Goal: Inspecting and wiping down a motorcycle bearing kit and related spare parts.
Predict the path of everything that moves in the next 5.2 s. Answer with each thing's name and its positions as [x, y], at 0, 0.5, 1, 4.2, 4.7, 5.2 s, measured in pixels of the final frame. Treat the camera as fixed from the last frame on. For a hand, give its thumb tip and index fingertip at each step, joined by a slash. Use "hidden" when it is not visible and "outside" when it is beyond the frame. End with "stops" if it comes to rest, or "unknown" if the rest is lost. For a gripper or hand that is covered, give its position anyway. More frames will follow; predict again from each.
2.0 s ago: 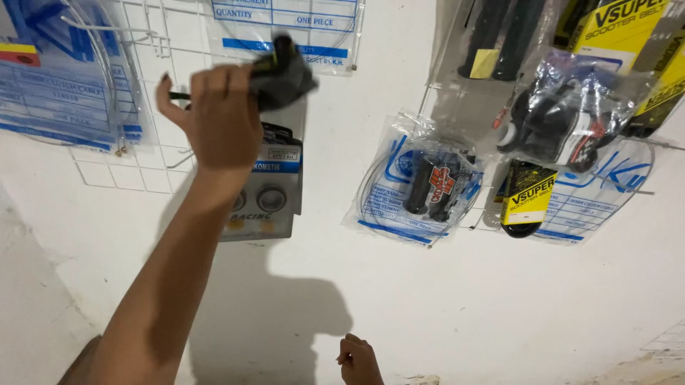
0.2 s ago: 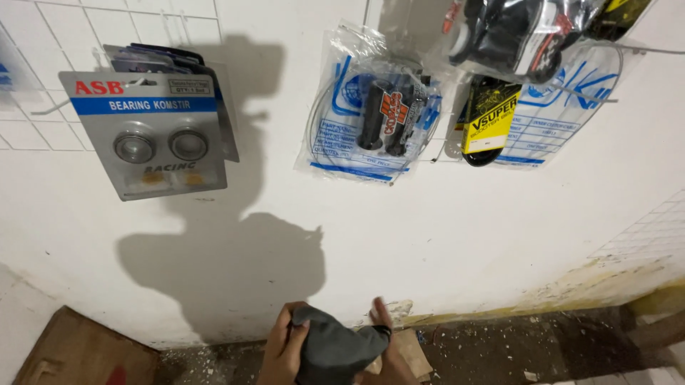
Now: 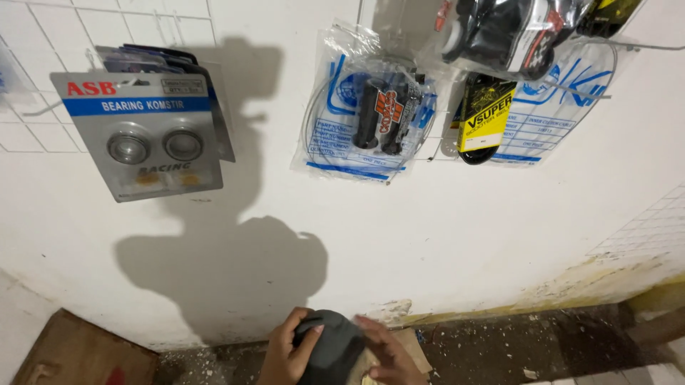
dark gray cleaning cloth: [330, 349] [339, 357] [342, 345] hidden hidden [394, 343]
ASB bearing kit blister pack: [147, 136] [147, 136] [147, 136] [151, 162] [325, 304] [335, 350]
left hand: [317, 325]/[319, 324] [318, 319]/[327, 321] [312, 330]/[317, 337] [155, 217]/[171, 202] [236, 347]/[243, 333] [292, 365]/[289, 373]
right hand: [364, 363]/[365, 315] [370, 350]/[363, 352] [371, 335]/[362, 327] unknown

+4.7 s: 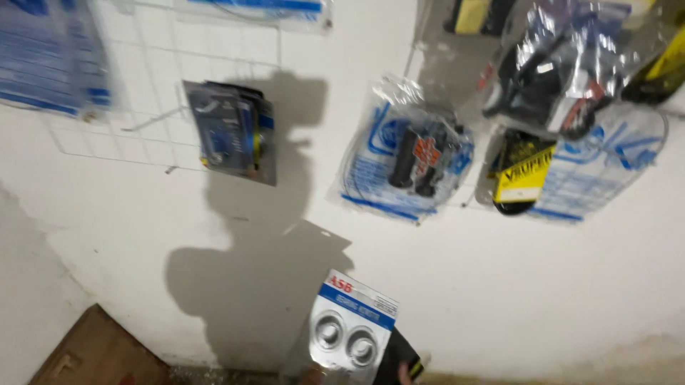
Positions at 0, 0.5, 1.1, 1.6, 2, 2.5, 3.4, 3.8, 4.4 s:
dark gray cleaning cloth: hidden outside [434, 358] [361, 344] [322, 365] [320, 360] [347, 342] [351, 338] [323, 343]
ASB bearing kit blister pack: [349, 332] outside [346, 383] outside [359, 347] [347, 336] [324, 363] [319, 363] [347, 334]
left hand: [257, 360]/[265, 348] outside outside outside outside [310, 381]/[317, 374] [300, 368]/[310, 363] [297, 370]/[302, 363] [307, 366]/[317, 360]

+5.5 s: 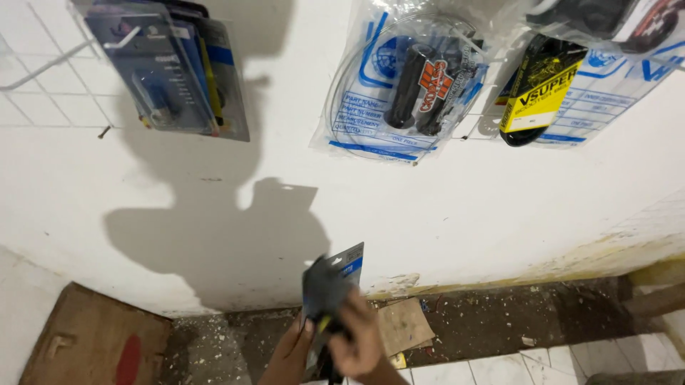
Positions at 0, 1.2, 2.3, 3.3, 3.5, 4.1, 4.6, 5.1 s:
dark gray cleaning cloth: [324, 296] [359, 294] [349, 300] [369, 285] [332, 312] [359, 295] [362, 296] [355, 296]
ASB bearing kit blister pack: [345, 278] [324, 318] [323, 320] [325, 315] [320, 308] [322, 321] [320, 319] [317, 313]
left hand: [308, 329]/[316, 319] [307, 331]/[315, 323] [306, 337]/[307, 324] [300, 330]/[300, 319] [298, 331]/[301, 319] [296, 331]/[302, 322] [290, 335]/[292, 327] [291, 327]/[298, 315]
right hand: [334, 328]/[331, 313] [367, 312]/[368, 295] [361, 326]/[355, 311] [372, 306]/[371, 285] [346, 342]/[341, 312] [365, 314]/[360, 290] [362, 310]/[361, 291] [361, 315]/[365, 297]

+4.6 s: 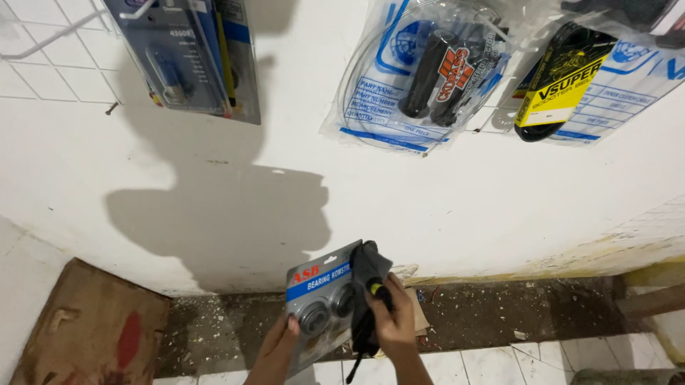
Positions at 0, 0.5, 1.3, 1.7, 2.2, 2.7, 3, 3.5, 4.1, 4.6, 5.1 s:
dark gray cleaning cloth: [368, 287] [362, 287] [375, 280] [373, 290] [368, 301] [370, 307] [369, 309] [387, 287] [346, 313] [347, 316] [364, 310]
ASB bearing kit blister pack: [323, 307] [321, 301] [333, 307] [336, 306] [332, 309] [337, 306] [339, 300] [354, 312] [355, 287] [340, 298] [340, 311]
left hand: [293, 321]/[294, 313] [295, 313]/[301, 302] [310, 318]/[317, 308] [314, 321]/[317, 309] [307, 327]/[310, 323] [314, 318]/[322, 316] [320, 311]/[331, 305] [338, 328]/[347, 314] [322, 329]/[327, 308] [317, 319]/[328, 303] [316, 326]/[329, 318]
right hand: [368, 301]/[367, 282] [367, 306]/[372, 288] [376, 295]/[373, 281] [375, 304]/[373, 289] [382, 320]/[382, 302] [376, 326]/[375, 300] [373, 327]/[371, 298] [389, 306]/[391, 289] [365, 343]/[359, 324] [356, 341]/[350, 316] [373, 329]/[372, 304]

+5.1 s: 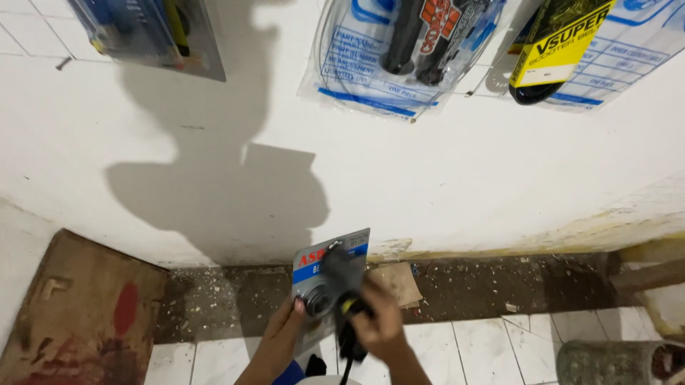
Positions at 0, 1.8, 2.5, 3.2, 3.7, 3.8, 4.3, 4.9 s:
dark gray cleaning cloth: [346, 289] [331, 278] [342, 303] [357, 295] [347, 297] [341, 303] [332, 324] [328, 332]
ASB bearing kit blister pack: [324, 289] [307, 272] [303, 251] [320, 261] [321, 261] [317, 263] [321, 262] [314, 260]
left hand: [299, 304]/[313, 295] [293, 302]/[287, 281] [271, 267]/[284, 255] [293, 283]/[303, 278] [292, 274]/[311, 268] [292, 276]/[314, 271] [291, 278]/[318, 274] [295, 290]/[311, 289]
right hand: [354, 309]/[355, 283] [342, 303]/[344, 276] [359, 329]/[348, 306] [375, 310]/[363, 292] [348, 312]/[336, 298] [343, 320]/[330, 308] [338, 342]/[335, 309] [337, 345]/[326, 320]

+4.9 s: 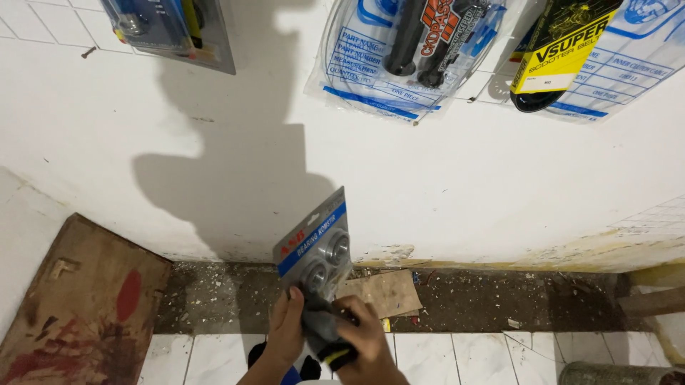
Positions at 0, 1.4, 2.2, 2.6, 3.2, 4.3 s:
dark gray cleaning cloth: [324, 329] [340, 318] [389, 279] [384, 284] [385, 285] [360, 297]
ASB bearing kit blister pack: [316, 260] [314, 266] [326, 293] [320, 291] [320, 293] [331, 290]
left hand: [295, 289]/[311, 289] [278, 285]/[303, 275] [277, 299]/[298, 294] [277, 300]/[297, 297] [278, 297]/[299, 292] [308, 305]/[322, 297]
right hand: [332, 343]/[323, 317] [342, 328]/[341, 301] [388, 297]/[381, 266] [389, 300]/[380, 274] [394, 309]/[383, 275] [365, 311]/[359, 290]

